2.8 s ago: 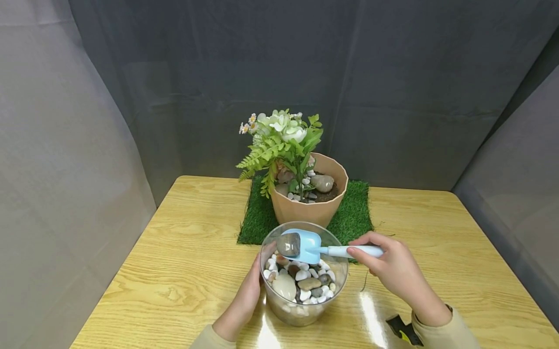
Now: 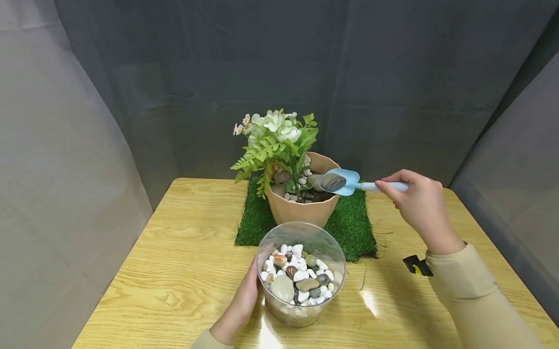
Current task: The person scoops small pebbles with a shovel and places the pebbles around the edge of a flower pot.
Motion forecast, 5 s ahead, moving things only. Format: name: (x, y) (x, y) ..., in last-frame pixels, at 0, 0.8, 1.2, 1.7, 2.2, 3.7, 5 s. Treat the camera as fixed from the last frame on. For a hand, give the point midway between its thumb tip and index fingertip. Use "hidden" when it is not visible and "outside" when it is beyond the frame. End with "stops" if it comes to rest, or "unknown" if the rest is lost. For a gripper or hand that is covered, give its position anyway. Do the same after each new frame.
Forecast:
light blue plastic shovel: (359, 185) (357, 182) (356, 180) (356, 178) (358, 175) (327, 261) (325, 262)
large dark grey stone: (333, 181) (328, 181) (327, 180) (309, 192) stops
right hand: (385, 184) (381, 179) (376, 178) (375, 175) (388, 176) (350, 250) (350, 258)

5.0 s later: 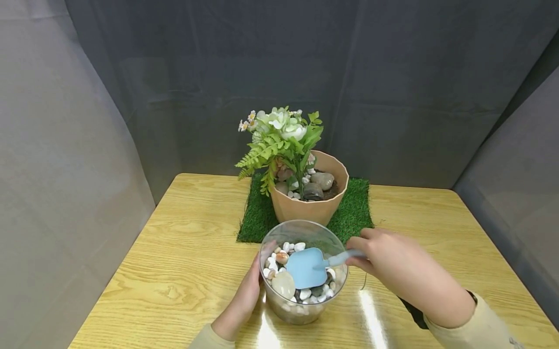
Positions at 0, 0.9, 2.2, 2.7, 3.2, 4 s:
light blue plastic shovel: (328, 262) (327, 264) (314, 267) (318, 260) (320, 255) (358, 199)
large cream stone: (283, 284) (280, 285) (277, 275) (279, 261) (284, 253) (325, 184)
right hand: (353, 258) (348, 256) (339, 257) (347, 251) (351, 247) (391, 200)

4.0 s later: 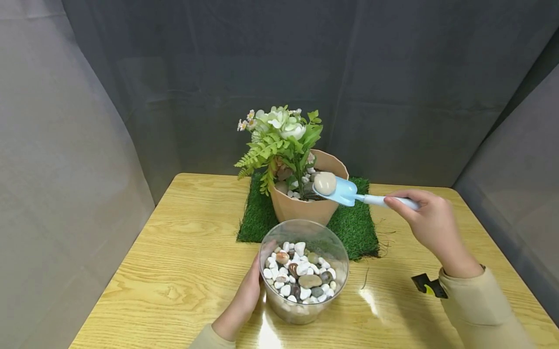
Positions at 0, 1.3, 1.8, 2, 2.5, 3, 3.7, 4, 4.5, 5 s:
light blue plastic shovel: (358, 198) (371, 182) (372, 181) (376, 179) (372, 180) (362, 192) (352, 253) (348, 248) (343, 247) (335, 241)
large cream stone: (325, 183) (341, 174) (336, 174) (330, 186) stops
right hand: (392, 199) (398, 183) (398, 181) (400, 180) (399, 183) (395, 194) (375, 248) (373, 245) (364, 248) (356, 239)

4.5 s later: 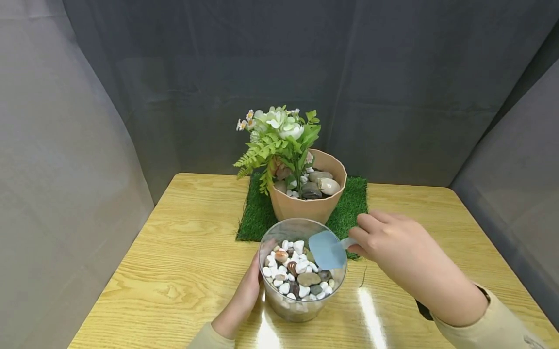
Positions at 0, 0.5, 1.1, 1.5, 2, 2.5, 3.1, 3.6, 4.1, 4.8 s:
light blue plastic shovel: (341, 245) (333, 239) (330, 243) (328, 242) (328, 244) (327, 252) (325, 252) (320, 252) (318, 252) (314, 263)
scoopful of small white and olive pebbles: (304, 255) (304, 255) (303, 256) (301, 257) (300, 257) (295, 258) (293, 258) (288, 257) (287, 257) (281, 264)
right hand: (361, 246) (354, 237) (349, 243) (347, 243) (348, 243) (345, 244) (344, 244) (342, 244) (342, 245) (342, 251)

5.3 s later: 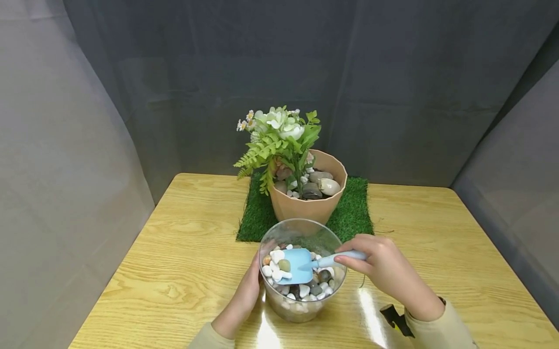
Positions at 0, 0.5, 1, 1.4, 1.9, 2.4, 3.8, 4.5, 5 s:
light blue plastic shovel: (314, 264) (315, 263) (316, 262) (320, 257) (323, 255) (326, 255) (349, 193) (346, 190) (346, 186)
scoopful of small white and olive pebbles: (281, 266) (281, 264) (281, 261) (286, 253) (291, 251) (292, 251) (315, 185) (317, 182) (318, 181)
right hand: (343, 255) (344, 255) (347, 255) (352, 252) (356, 251) (358, 252) (383, 193) (375, 190) (373, 184)

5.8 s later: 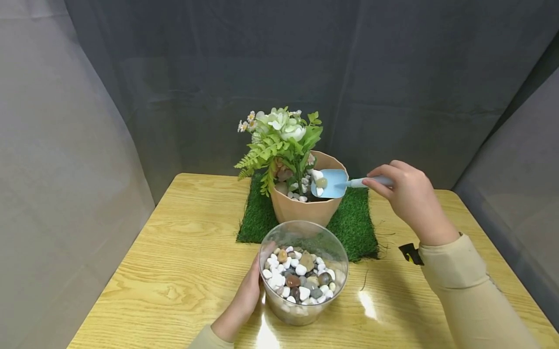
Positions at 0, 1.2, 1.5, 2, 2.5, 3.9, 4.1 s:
light blue plastic shovel: (348, 183) (353, 196) (348, 230) (347, 252) (342, 252) (327, 250) (325, 253)
scoopful of small white and olive pebbles: (318, 181) (313, 193) stops
right hand: (373, 183) (388, 197) (382, 229) (369, 251) (356, 250) (343, 241) (343, 241)

